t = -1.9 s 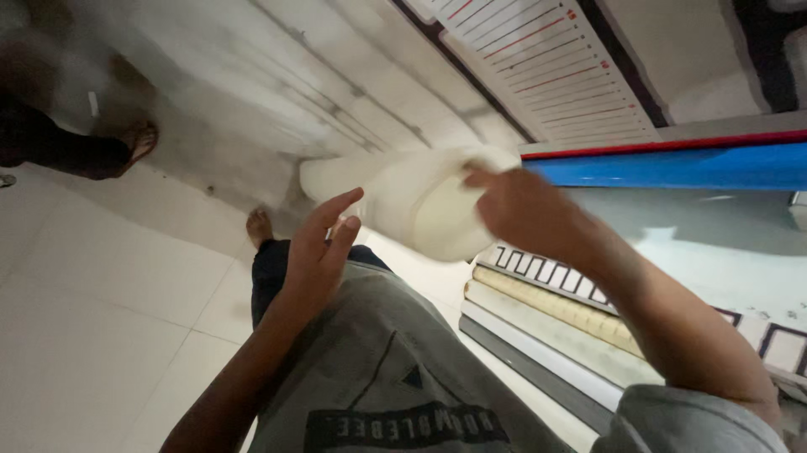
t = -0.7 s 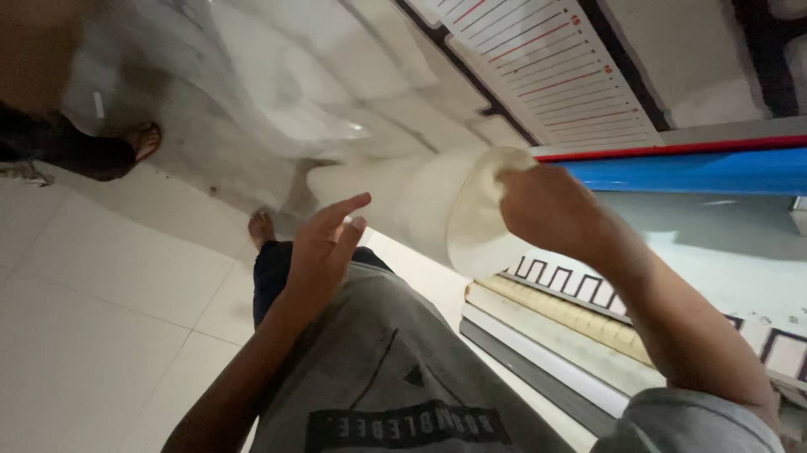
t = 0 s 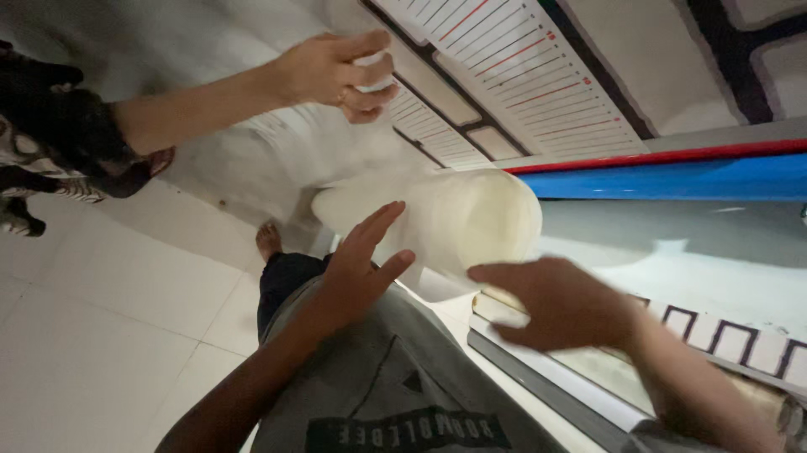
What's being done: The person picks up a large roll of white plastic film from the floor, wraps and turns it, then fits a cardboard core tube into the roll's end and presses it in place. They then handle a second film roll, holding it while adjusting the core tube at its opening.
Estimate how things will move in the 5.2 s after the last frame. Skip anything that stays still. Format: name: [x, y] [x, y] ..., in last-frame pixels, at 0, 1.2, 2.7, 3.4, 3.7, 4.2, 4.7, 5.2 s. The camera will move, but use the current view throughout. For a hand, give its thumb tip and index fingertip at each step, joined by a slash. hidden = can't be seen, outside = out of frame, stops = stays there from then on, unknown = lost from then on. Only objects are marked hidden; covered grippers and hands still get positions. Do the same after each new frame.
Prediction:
roll of white plastic film: [429, 224] [430, 245] [419, 251] [420, 201] [405, 204] [402, 195] [372, 220] [391, 187]
left hand: [407, 254]/[396, 206] [398, 249]/[400, 223] [386, 250]/[392, 229] [368, 243]/[374, 221] [367, 239]/[368, 212] [356, 237]/[355, 203] [324, 234]/[334, 216] [340, 233]/[342, 208]
right hand: [470, 318]/[458, 259] [495, 270]/[495, 260] [459, 283]/[455, 278] [485, 256]/[471, 257] [492, 234]/[481, 219] [490, 249]/[495, 251] [463, 237]/[460, 235] [457, 252]/[438, 243]

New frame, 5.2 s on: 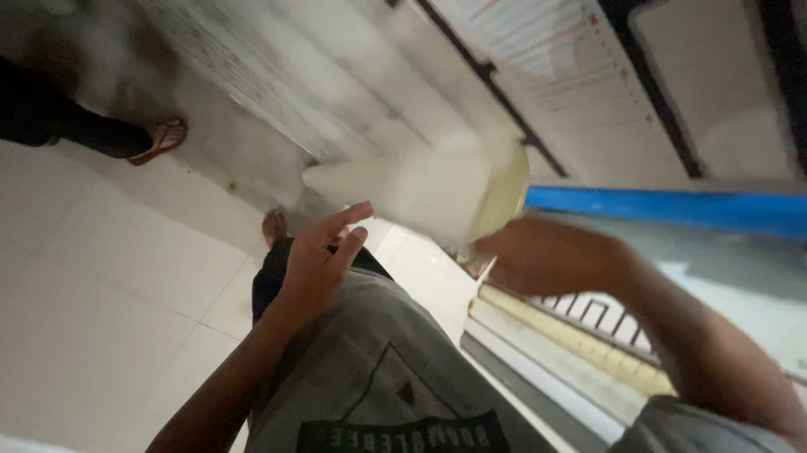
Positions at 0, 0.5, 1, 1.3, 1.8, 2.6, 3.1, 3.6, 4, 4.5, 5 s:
roll of white plastic film: [419, 191] [406, 206] [413, 162] [412, 154] [389, 208] [416, 171] [409, 204] [434, 193] [443, 215] [452, 222] [457, 230]
left hand: [364, 232]/[367, 207] [376, 218]/[373, 187] [369, 203]/[370, 177] [365, 201]/[368, 172] [365, 205]/[370, 178] [371, 210]/[375, 184] [373, 206]/[377, 180] [386, 216]/[392, 194] [410, 231]/[415, 203] [443, 263]/[445, 213] [445, 257]/[443, 217]
right hand: [480, 262]/[459, 251] [500, 230]/[505, 216] [476, 236]/[473, 236] [483, 215]/[496, 222] [472, 227]/[464, 225] [502, 225]/[502, 230] [494, 235]/[497, 241] [522, 243]/[519, 239] [514, 269]/[518, 272] [509, 302]/[500, 295] [511, 295]/[507, 285]

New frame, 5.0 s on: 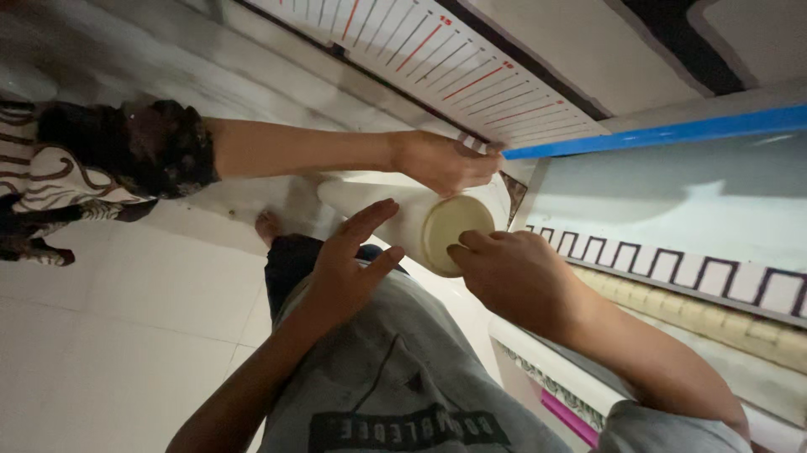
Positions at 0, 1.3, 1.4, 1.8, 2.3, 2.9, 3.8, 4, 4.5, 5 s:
roll of white plastic film: [406, 219] [358, 216] [370, 177] [371, 181] [358, 163] [359, 152] [338, 172] [370, 135] [367, 165] [409, 171]
left hand: [399, 251]/[390, 208] [314, 216]/[318, 189] [312, 216]/[316, 189] [311, 211]/[316, 183] [288, 201]/[295, 174] [292, 193]/[301, 160] [298, 191]/[306, 159] [295, 188]/[299, 150] [302, 193]/[311, 161] [316, 198]/[323, 163]
right hand: [479, 276]/[472, 266] [447, 220]/[435, 217] [467, 218]/[472, 216] [437, 216]/[442, 221] [443, 178]/[435, 165] [472, 151]/[467, 134] [456, 157]/[457, 163] [506, 191]/[521, 211] [494, 168]/[511, 167] [527, 228]/[538, 247]

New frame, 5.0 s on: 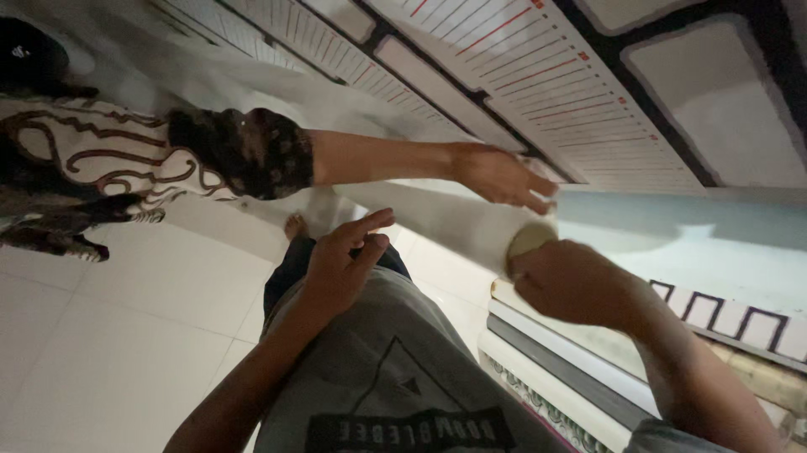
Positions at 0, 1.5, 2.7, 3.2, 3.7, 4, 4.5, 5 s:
roll of white plastic film: [448, 220] [473, 227] [439, 205] [430, 221] [445, 190] [445, 185] [428, 215] [440, 212]
left hand: [385, 238]/[388, 210] [408, 257]/[414, 235] [386, 249]/[393, 226] [379, 244]/[383, 219] [374, 245]/[378, 219] [378, 247]/[382, 221] stops
right hand: [532, 274]/[537, 289] [521, 286]/[525, 278] [544, 231]/[543, 225] [505, 247]/[508, 261] [542, 242]/[545, 237] [543, 232]/[552, 239] [541, 226]/[553, 229] [527, 244]/[530, 256]

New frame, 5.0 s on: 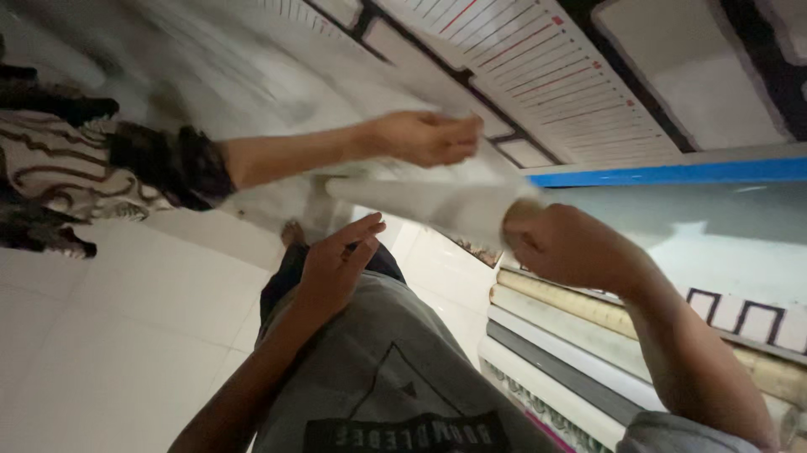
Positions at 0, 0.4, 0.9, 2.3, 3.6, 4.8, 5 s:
roll of white plastic film: [431, 205] [432, 219] [460, 216] [470, 219] [431, 211] [430, 183] [428, 188]
left hand: [374, 240]/[377, 216] [386, 245]/[390, 221] [398, 251]/[402, 235] [399, 249]/[405, 228] [374, 236]/[379, 216] [468, 215]/[456, 141] [468, 216]/[453, 137]
right hand: [516, 233]/[520, 245] [527, 237]/[527, 242] [540, 250]/[544, 254] [523, 264]/[535, 263] [527, 217]/[525, 223] [473, 204]/[490, 175] [487, 193]/[497, 167]

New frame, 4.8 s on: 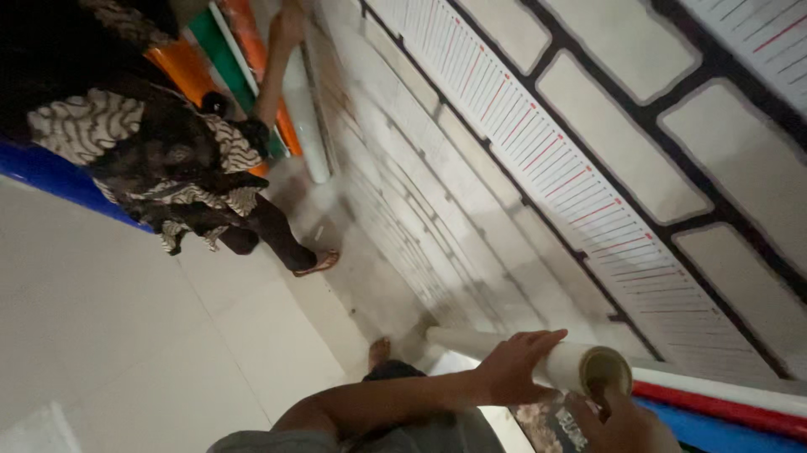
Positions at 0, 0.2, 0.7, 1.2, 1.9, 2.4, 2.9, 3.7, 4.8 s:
roll of white plastic film: [536, 356] [533, 359] [542, 343] [496, 351] [496, 326] [492, 337] [511, 318] [512, 349] [515, 353]
left hand: [565, 401]/[572, 328] [565, 402]/[570, 323] [519, 379]/[511, 322] [442, 340]/[444, 326] [426, 341]/[435, 333] [454, 349]/[460, 331] [473, 349]/[478, 327] [492, 372]/[502, 328] [512, 405]/[529, 329]
right hand: [574, 398]/[601, 379] [593, 394]/[610, 373] [615, 391]/[620, 388] [585, 383]/[583, 382] [581, 397]/[587, 390] [562, 384]/[554, 375] [581, 369]/[597, 380] [582, 393]/[573, 389] [590, 407]/[590, 410]

